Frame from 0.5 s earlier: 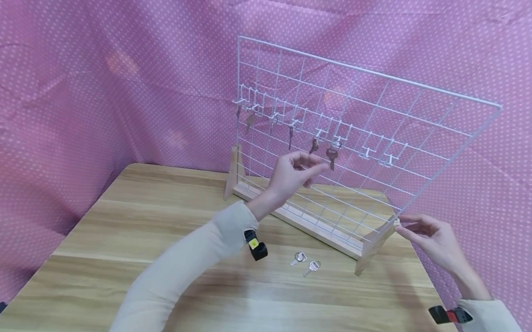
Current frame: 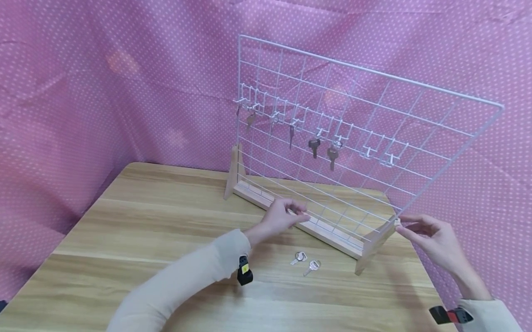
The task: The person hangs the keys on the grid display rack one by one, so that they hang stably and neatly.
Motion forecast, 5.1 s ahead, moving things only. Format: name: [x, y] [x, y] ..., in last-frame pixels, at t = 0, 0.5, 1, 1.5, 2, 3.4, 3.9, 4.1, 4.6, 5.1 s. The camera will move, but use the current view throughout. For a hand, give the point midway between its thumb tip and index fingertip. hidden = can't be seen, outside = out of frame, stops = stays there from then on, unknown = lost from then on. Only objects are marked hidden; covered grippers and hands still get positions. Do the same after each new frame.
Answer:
silver key with ring: [298, 257] [298, 257] [301, 256] [300, 257] [302, 256] [326, 201] [347, 183] [354, 176] [358, 172] [360, 166]
left hand: [304, 214] [299, 246] [296, 256] [296, 258] [297, 256] [323, 194] [344, 173] [353, 166] [356, 163] [336, 194]

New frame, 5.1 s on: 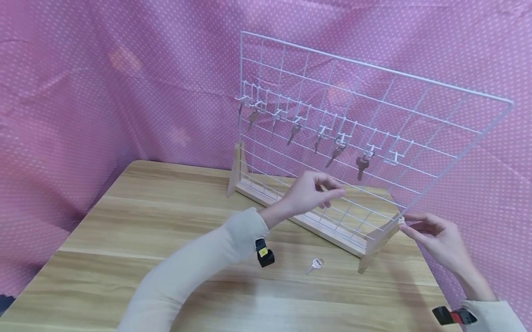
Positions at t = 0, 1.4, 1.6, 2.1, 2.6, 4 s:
silver key with ring: [316, 265] [319, 263] [319, 263] [320, 264] [320, 267] [387, 186]
left hand: [339, 192] [318, 264] [317, 265] [317, 265] [320, 260] [388, 176]

